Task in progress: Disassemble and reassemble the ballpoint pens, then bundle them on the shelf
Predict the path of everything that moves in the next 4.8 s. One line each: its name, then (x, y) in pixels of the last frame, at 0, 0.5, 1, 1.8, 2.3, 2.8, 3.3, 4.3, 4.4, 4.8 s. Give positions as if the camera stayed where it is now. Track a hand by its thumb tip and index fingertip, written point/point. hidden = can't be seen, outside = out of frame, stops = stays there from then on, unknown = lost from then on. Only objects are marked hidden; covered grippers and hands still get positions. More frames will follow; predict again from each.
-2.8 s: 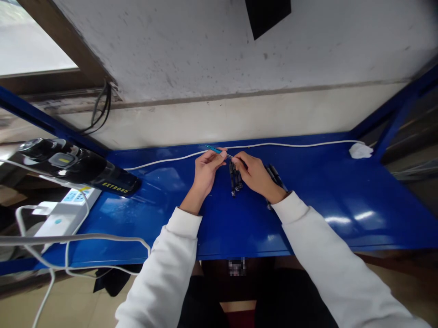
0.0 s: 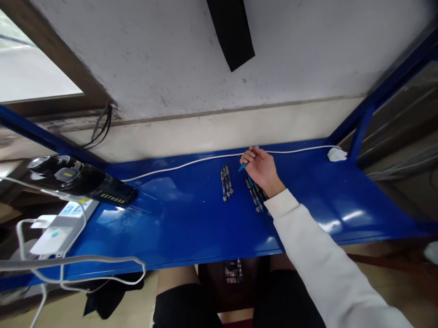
blue ballpoint pen: (248, 160) (266, 160) (270, 158) (283, 182) (275, 181) (267, 185) (268, 187) hidden hidden hidden
gray ballpoint pen: (223, 185) (223, 185) (223, 185) (223, 185) (223, 185) (224, 187) (222, 185) (231, 167) (235, 162) (241, 159)
right hand: (256, 141)/(255, 154) (283, 143)/(279, 160) (287, 141)/(281, 159) (278, 185)/(273, 175) (274, 186)/(274, 181) (265, 194)/(265, 189) (263, 173)/(261, 172) (232, 165)/(230, 168) (237, 159)/(233, 163) (242, 155)/(237, 158)

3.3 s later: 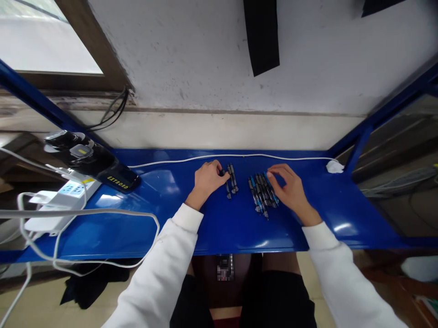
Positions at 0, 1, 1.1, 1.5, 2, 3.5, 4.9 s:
gray ballpoint pen: (226, 182) (241, 165) (246, 160) (251, 159) (236, 170) (233, 166) (235, 167)
left hand: (226, 174)/(220, 172) (228, 156)/(228, 160) (223, 153)/(224, 158) (217, 152)/(219, 159) (230, 159)/(238, 156) (234, 160)/(228, 163) (234, 160)/(227, 166)
right hand: (268, 175)/(266, 174) (242, 163)/(238, 167) (247, 159)/(241, 162) (251, 155)/(246, 158) (238, 168)/(234, 178) (233, 170)/(239, 175) (235, 172)/(237, 172)

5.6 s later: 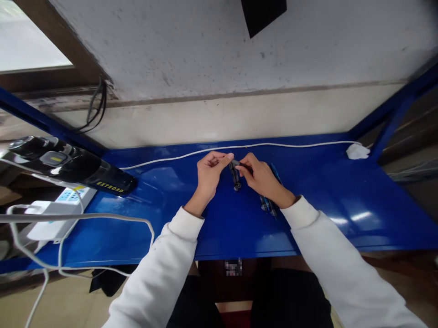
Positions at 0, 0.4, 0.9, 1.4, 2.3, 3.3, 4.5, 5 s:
gray ballpoint pen: (234, 161) (236, 159) (237, 160) (235, 162) (229, 158) (205, 150) (221, 154) (225, 156)
left hand: (234, 154)/(229, 159) (235, 155)/(233, 155) (234, 155)/(236, 154) (236, 154)/(228, 163) (227, 149)/(222, 161) (198, 139)/(202, 149) (216, 145)/(215, 151) (230, 154)/(230, 155)

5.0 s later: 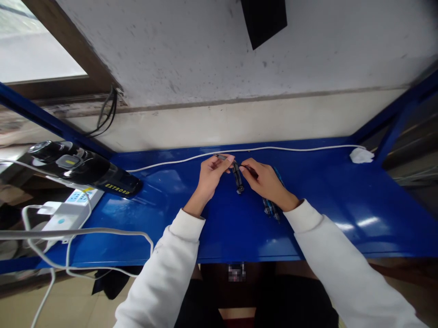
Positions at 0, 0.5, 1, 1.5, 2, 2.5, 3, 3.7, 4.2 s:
gray ballpoint pen: (228, 159) (231, 164) (230, 164) (209, 152) (217, 155) (223, 159) (230, 163) (233, 165) (234, 164)
left hand: (234, 157)/(233, 158) (245, 168)/(241, 169) (241, 165)/(239, 169) (211, 147)/(210, 153) (225, 154)/(224, 160) (231, 158)/(230, 163) (239, 163)/(237, 166) (243, 167)/(242, 168) (243, 167)/(242, 168)
right hand: (242, 170)/(240, 170) (242, 172)/(242, 173) (241, 171)/(243, 170) (247, 161)/(249, 161) (243, 163)/(248, 164) (242, 165)/(247, 166) (241, 169)/(241, 169) (242, 169)/(247, 170) (242, 169)/(244, 168)

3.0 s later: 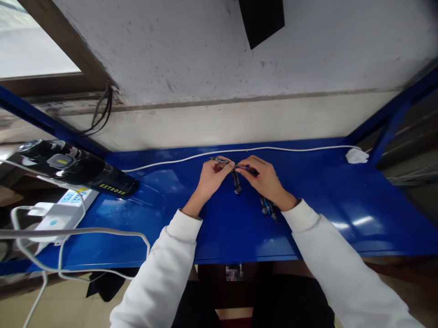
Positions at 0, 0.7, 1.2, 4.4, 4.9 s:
gray ballpoint pen: (227, 163) (231, 165) (232, 164) (213, 156) (214, 156)
left hand: (236, 163)/(234, 166) (241, 168)/(240, 169) (240, 168)/(240, 168) (210, 146)/(221, 155) (212, 148)/(218, 152)

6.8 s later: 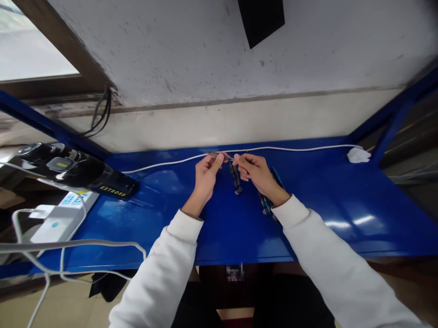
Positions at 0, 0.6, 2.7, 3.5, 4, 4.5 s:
gray ballpoint pen: (225, 157) (263, 152) (271, 161) (294, 181) (284, 189) hidden
left hand: (223, 155)/(225, 155) (204, 155)/(205, 148) (390, 235)/(382, 225) (231, 170)/(230, 170) stops
right hand: (235, 156)/(236, 167) (276, 132)/(266, 148) (281, 136)/(285, 155) (288, 187)/(283, 175) (269, 213)/(270, 182) (265, 218)/(263, 187)

